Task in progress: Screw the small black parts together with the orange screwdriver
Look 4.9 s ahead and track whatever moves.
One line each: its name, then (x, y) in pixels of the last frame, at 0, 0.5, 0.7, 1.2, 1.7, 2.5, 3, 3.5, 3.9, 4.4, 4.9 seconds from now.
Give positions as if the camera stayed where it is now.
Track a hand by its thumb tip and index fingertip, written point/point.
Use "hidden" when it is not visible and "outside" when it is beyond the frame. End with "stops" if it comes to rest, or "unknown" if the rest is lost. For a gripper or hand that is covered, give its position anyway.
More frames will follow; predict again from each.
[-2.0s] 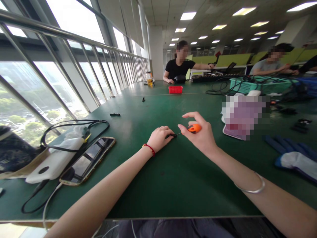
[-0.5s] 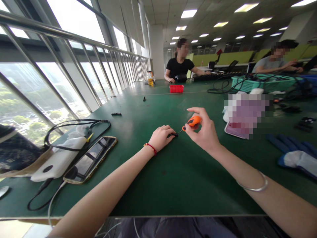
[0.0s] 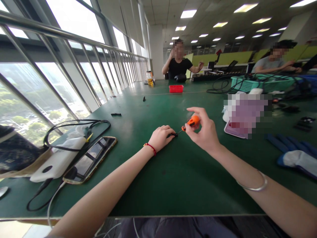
right hand: (185, 125)/(187, 112) (186, 125)/(186, 113) (182, 125)/(188, 113) (182, 125)/(187, 111) (182, 126)/(187, 114) (186, 123)/(189, 110) (192, 118)/(193, 126) (189, 120)/(190, 128) (189, 123)/(191, 116) (189, 122)/(191, 113) (187, 121)/(194, 112)

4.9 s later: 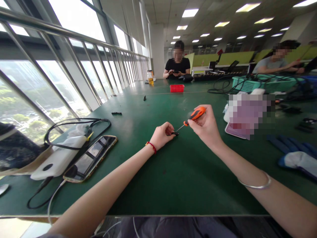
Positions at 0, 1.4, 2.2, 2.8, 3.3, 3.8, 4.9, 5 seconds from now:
orange and black screwdriver: (192, 118) (191, 120) (191, 124) (194, 122) (195, 125) (196, 125) (184, 131) (184, 131)
right hand: (189, 121)/(196, 112) (187, 123)/(192, 110) (186, 126)/(187, 115) (188, 121)/(192, 112) (186, 121)/(190, 115) (189, 118)/(188, 124) (181, 134)/(179, 133) (181, 134)/(179, 133)

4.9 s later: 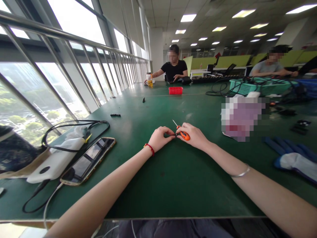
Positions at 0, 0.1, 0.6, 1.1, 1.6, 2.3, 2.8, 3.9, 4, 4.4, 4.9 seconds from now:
orange and black screwdriver: (182, 133) (182, 133) (181, 133) (181, 133) (182, 134) (182, 132) (181, 132) (192, 126) stops
small black plastic part: (173, 135) (174, 135) (174, 135) (174, 135) (174, 136) (174, 134) (174, 134) (171, 136) (171, 135) (131, 116) (121, 126)
left hand: (174, 137)/(173, 137) (174, 137)/(174, 137) (175, 137)/(174, 137) (174, 136)/(175, 137) (174, 136)/(175, 137) (171, 136)/(173, 135) (171, 137)/(174, 135) (173, 139)/(174, 139) (172, 139)/(174, 139) (134, 118)/(132, 118) (124, 126)/(121, 125)
right hand: (179, 136)/(177, 135) (179, 136)/(177, 135) (179, 137)/(177, 135) (179, 137)/(177, 136) (178, 137)/(178, 136) (179, 136)/(178, 135) (178, 135)/(176, 134) (188, 129)/(187, 129) (188, 129)/(187, 129) (188, 131)/(187, 130) (188, 132)/(186, 131)

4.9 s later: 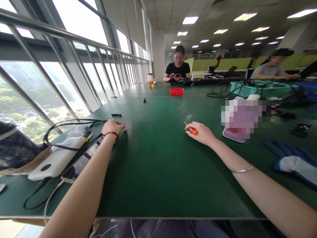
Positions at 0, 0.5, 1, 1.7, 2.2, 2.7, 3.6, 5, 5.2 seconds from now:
orange and black screwdriver: (191, 129) (191, 129) (190, 130) (190, 130) (191, 130) (190, 130) (190, 130) (187, 127) (185, 131)
small black plastic part: (121, 126) (122, 126) (122, 126) (122, 126) (122, 126) (123, 126) (123, 126) (176, 137) (174, 133)
left hand: (124, 126)/(122, 125) (121, 125)/(119, 124) (122, 125)/(119, 125) (122, 125)/(119, 126) (122, 126)/(120, 126) (123, 126)/(120, 126) (123, 127)/(122, 125) (177, 137)/(180, 137) (177, 135)/(177, 134)
right hand: (188, 133)/(186, 132) (188, 133)/(186, 132) (188, 134)/(186, 132) (188, 133)/(186, 132) (188, 134)/(186, 132) (188, 134)/(186, 132) (188, 134)/(186, 132) (182, 130)/(182, 131) (178, 132)/(180, 135)

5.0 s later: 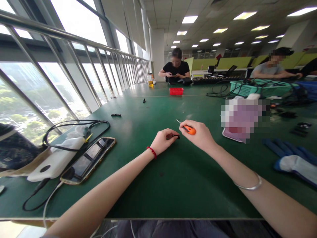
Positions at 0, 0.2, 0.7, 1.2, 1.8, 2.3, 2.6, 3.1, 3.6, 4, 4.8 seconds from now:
small black plastic part: (176, 137) (173, 133) (172, 133) (168, 133) (166, 133) stops
left hand: (177, 138)/(179, 137) (176, 135)/(176, 134) (178, 135)/(178, 133) (177, 134)/(175, 132) (170, 134)/(170, 133) stops
right hand: (182, 130)/(181, 131) (178, 132)/(179, 135) (176, 133)/(178, 134) (179, 133)/(177, 133) (189, 120)/(190, 124) (187, 122)/(188, 129) (186, 122)/(187, 129) (187, 124)/(190, 121) (189, 121)/(192, 119) (190, 122)/(191, 119) (188, 122)/(188, 119)

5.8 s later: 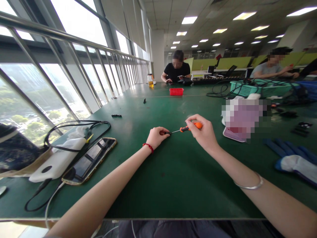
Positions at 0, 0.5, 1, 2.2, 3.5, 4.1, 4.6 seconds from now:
right hand: (187, 122)/(187, 124) (187, 125)/(188, 117) (187, 122)/(188, 122) (185, 123)/(186, 125) (184, 128)/(184, 134) stops

